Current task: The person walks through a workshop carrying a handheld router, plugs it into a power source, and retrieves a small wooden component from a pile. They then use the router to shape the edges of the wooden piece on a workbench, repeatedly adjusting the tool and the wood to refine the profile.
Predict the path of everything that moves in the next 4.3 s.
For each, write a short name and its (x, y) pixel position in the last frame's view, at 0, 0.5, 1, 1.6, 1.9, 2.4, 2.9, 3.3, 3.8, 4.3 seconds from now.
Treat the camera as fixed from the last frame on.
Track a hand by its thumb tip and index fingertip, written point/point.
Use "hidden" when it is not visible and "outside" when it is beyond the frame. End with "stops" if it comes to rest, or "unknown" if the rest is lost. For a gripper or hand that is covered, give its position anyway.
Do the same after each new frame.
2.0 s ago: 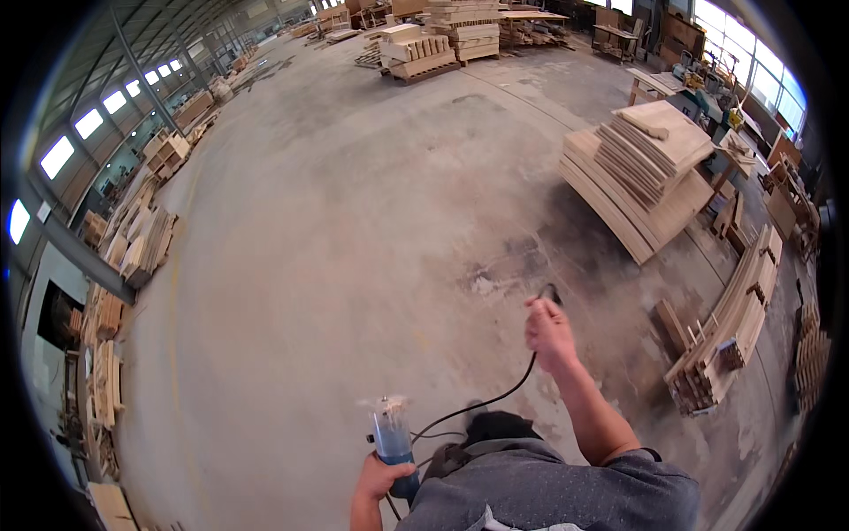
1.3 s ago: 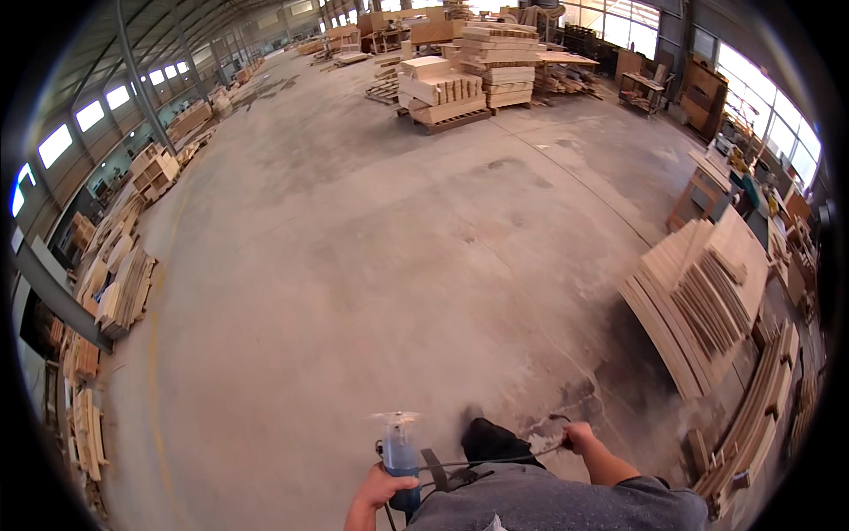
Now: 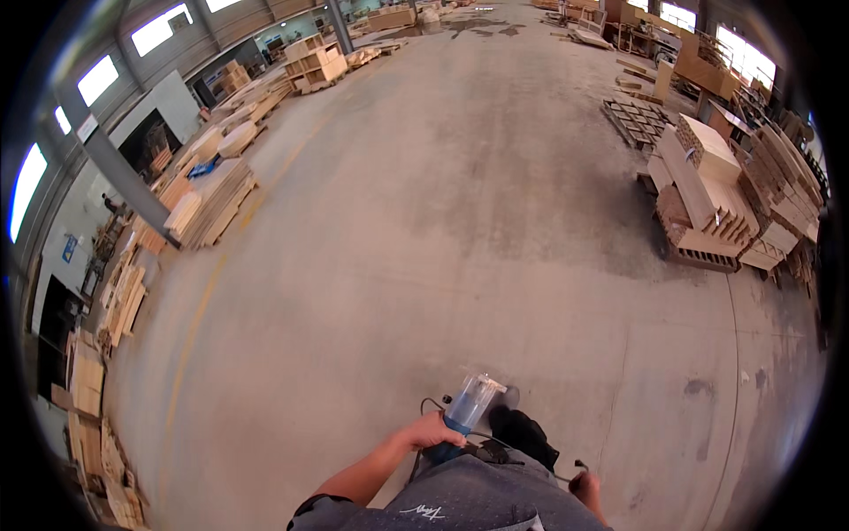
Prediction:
blue handheld router with clear base: (462, 414) (473, 223) (503, 132) (507, 80) (517, 62) (530, 45) (546, 37) (552, 34) (566, 29) (586, 30)
black power plug with cord: (582, 467) (592, 229) (592, 225) (586, 108) (590, 117) (587, 81) (590, 78) (589, 61) (592, 56) (609, 55)
left hand: (461, 443)/(462, 431) (481, 234)/(478, 234) (506, 136)/(504, 141) (511, 80)/(509, 84) (519, 62)/(518, 66) (533, 45)/(532, 49) (547, 36)/(547, 39) (553, 34)/(553, 37) (566, 28)/(567, 31) (586, 29)/(587, 31)
right hand: (579, 474)/(579, 480) (599, 248)/(602, 242) (589, 221)/(588, 224) (583, 110)/(588, 112) (587, 115)/(591, 119) (590, 78)/(589, 83) (594, 75)/(591, 80) (595, 59)/(591, 63) (597, 56)/(593, 57) (613, 55)/(610, 56)

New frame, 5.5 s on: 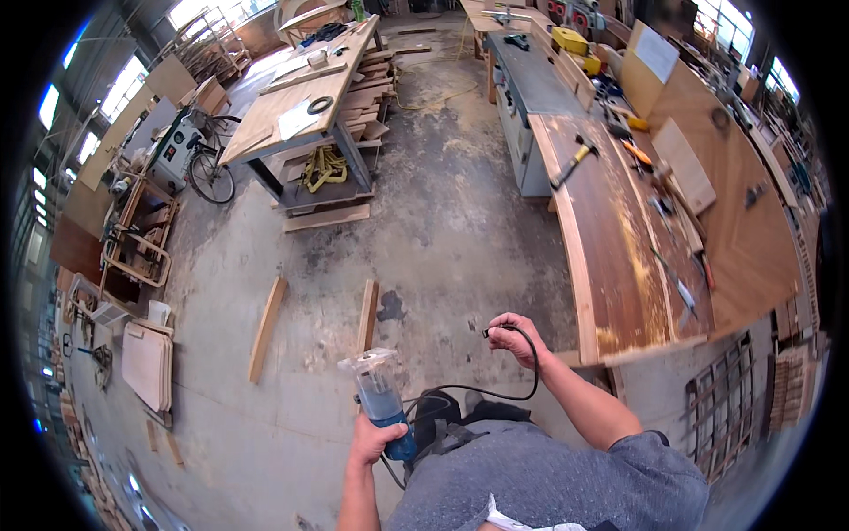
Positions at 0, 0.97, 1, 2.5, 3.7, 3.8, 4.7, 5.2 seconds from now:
blue handheld router with clear base: (385, 406) (391, 72) (391, 68) (395, 12) (390, 22) (388, 25) (381, 33) (377, 37)
black power plug with cord: (490, 332) (457, 91) (454, 84) (434, 14) (412, 14) (414, 15) (405, 25) (397, 64)
left hand: (404, 427)/(396, 410) (396, 87)/(396, 91) (396, 82)/(396, 86) (398, 16)/(398, 21) (396, 24)/(395, 28) (395, 27)/(393, 31) (400, 43)/(399, 47) (425, 64)/(426, 65)
right hand: (492, 332)/(491, 326) (458, 87)/(459, 91) (455, 81)/(456, 85) (435, 12)/(436, 14) (412, 13)/(412, 14) (414, 14)/(415, 15) (408, 24)/(406, 24) (399, 65)/(397, 65)

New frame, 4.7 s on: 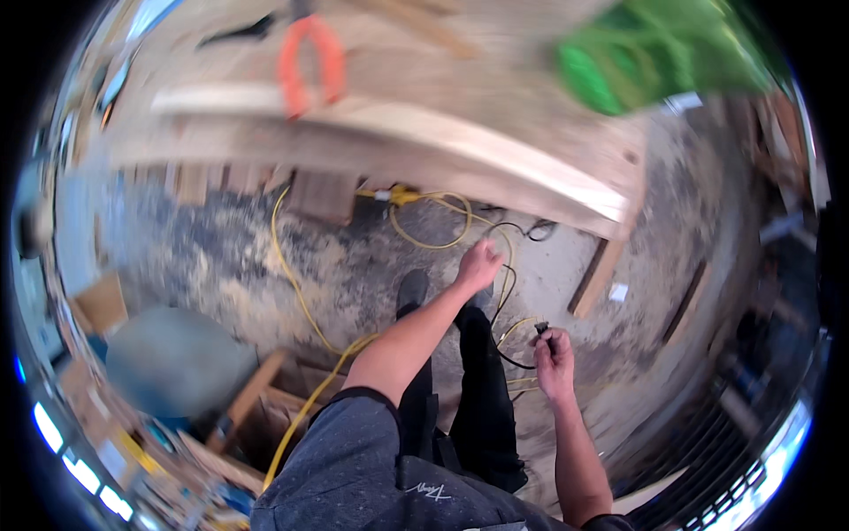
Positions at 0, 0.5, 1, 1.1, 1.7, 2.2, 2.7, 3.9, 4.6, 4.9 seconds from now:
blue handheld router with clear base: (579, 205) (574, 180) (574, 180) (574, 180) (574, 180) (574, 180) (574, 180) hidden hidden hidden
black power plug with cord: (543, 329) (438, 214) (407, 251) (410, 262) (388, 272) (389, 277) (393, 282) hidden hidden hidden
yellow extension socket with cord: (401, 195) (401, 195) (396, 241) (395, 249) (372, 279) (375, 281) (380, 284) (265, 343) hidden hidden
left hand: (502, 256)/(492, 247) (398, 291)/(398, 291) (383, 228)/(389, 233) (384, 236)/(390, 236) (367, 266)/(370, 260) (378, 270)/(377, 263) (383, 274)/(384, 268) (169, 389)/(169, 384) unknown
right hand: (538, 344)/(541, 337) (430, 220)/(439, 210) (404, 259)/(410, 248) (405, 268)/(413, 257) (392, 269)/(401, 272) (389, 274)/(401, 280) (389, 281)/(404, 286) (231, 310)/(242, 301) unknown

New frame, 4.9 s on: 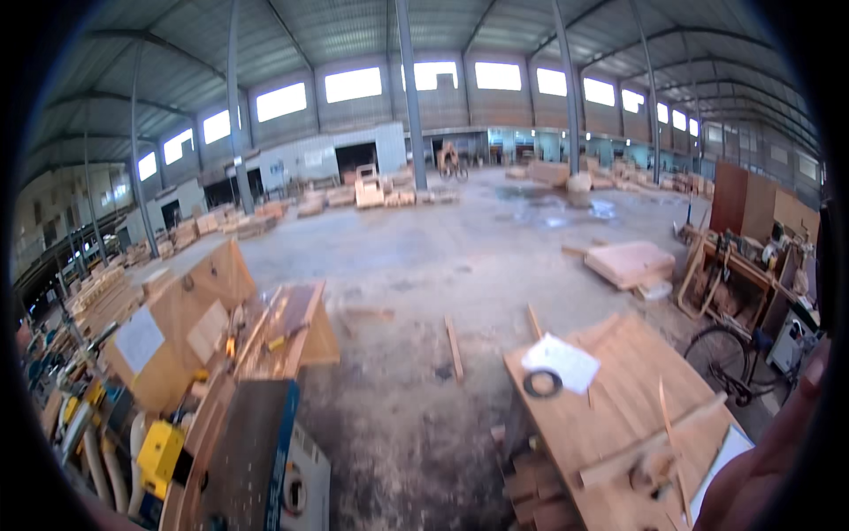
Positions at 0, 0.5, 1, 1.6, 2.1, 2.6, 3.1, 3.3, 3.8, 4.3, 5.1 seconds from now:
left hand: (384, 464)/(376, 386) (365, 259)/(370, 228) (365, 263)/(365, 256) (363, 316)/(362, 322) (382, 259)/(382, 263) (386, 234)/(386, 237) (389, 225)/(388, 227) (391, 223)/(391, 225) (393, 217)/(392, 219) (392, 209)/(392, 210) (392, 198)/(392, 199)
right hand: (562, 478)/(568, 436) (427, 252)/(416, 238) (440, 269)/(440, 265) (435, 321)/(434, 325) (425, 273)/(425, 276) (423, 248)/(423, 250) (420, 213)/(421, 216) (426, 207)/(426, 210) (423, 198)/(423, 200) (420, 192)/(420, 193) (417, 187)/(417, 188)

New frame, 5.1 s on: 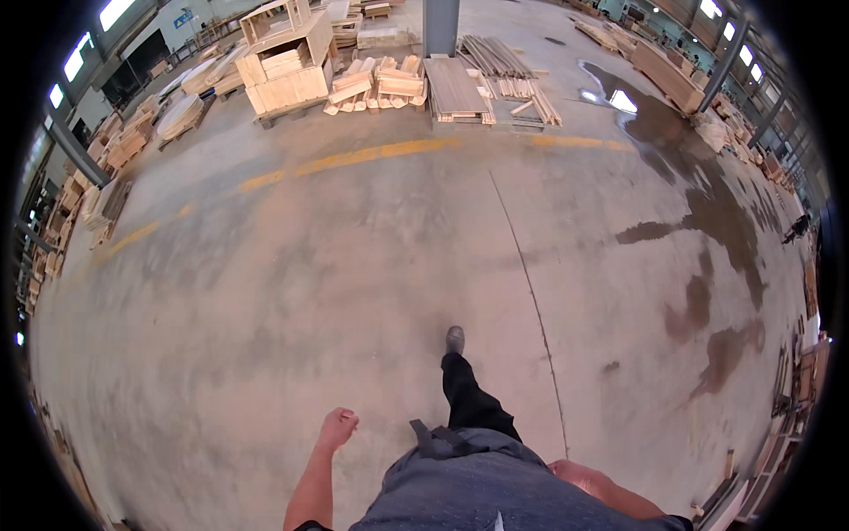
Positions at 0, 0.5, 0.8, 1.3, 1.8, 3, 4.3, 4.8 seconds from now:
left hand: (354, 417)/(354, 418) (366, 336)/(367, 340) (336, 254)/(339, 258) (322, 149)/(323, 151) (334, 118)/(336, 121) (350, 78)/(349, 76) (357, 75)/(348, 78) (347, 59)/(350, 66)
right hand: (541, 483)/(540, 482) (499, 236)/(500, 242) (449, 188)/(450, 193) (441, 135)/(441, 138) (411, 78)/(411, 80) (364, 91)/(367, 94) (361, 93)/(363, 96) (358, 100)/(362, 102)

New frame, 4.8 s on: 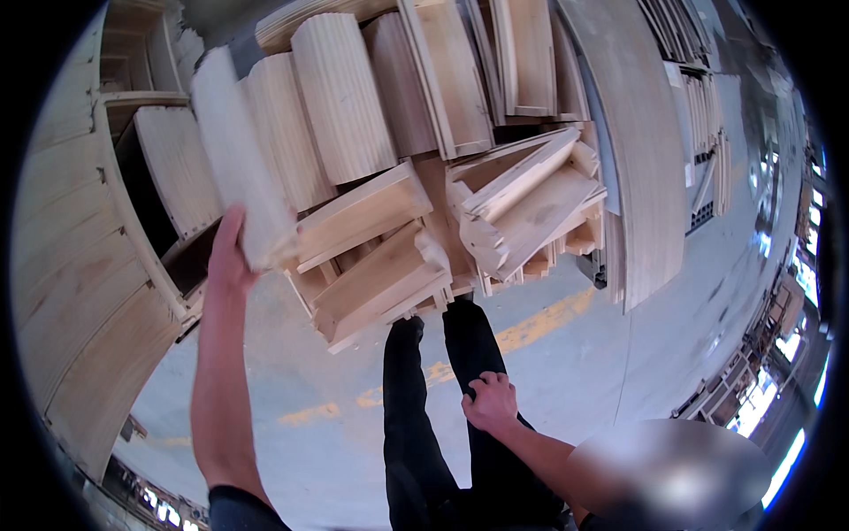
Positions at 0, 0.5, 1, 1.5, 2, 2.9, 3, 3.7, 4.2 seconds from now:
fluted L-shaped wooden piece: (244, 166) (283, 278) (307, 320) (319, 327) (289, 365) (207, 342) (207, 339) (283, 318) (292, 330)
wooden corner piece with scalloped ends: (528, 206) (528, 206) (528, 204) (531, 208) (543, 214) (637, 280) (627, 282) (530, 207) (542, 213)
left hand: (237, 206)/(271, 190) (233, 296)/(295, 239) (267, 321)/(307, 285) (282, 329)/(322, 295) (247, 350)/(303, 317) (135, 353)/(212, 276) (136, 352)/(214, 276) (230, 310)/(292, 272) (371, 383)/(316, 326)
right hand: (471, 397)/(475, 384) (510, 322)/(505, 324) (518, 230)/(513, 229) (520, 231)/(514, 229) (567, 224)/(553, 218) (628, 317)/(612, 275) (619, 316)/(605, 277) (520, 232)/(515, 226) (491, 236)/(485, 211)

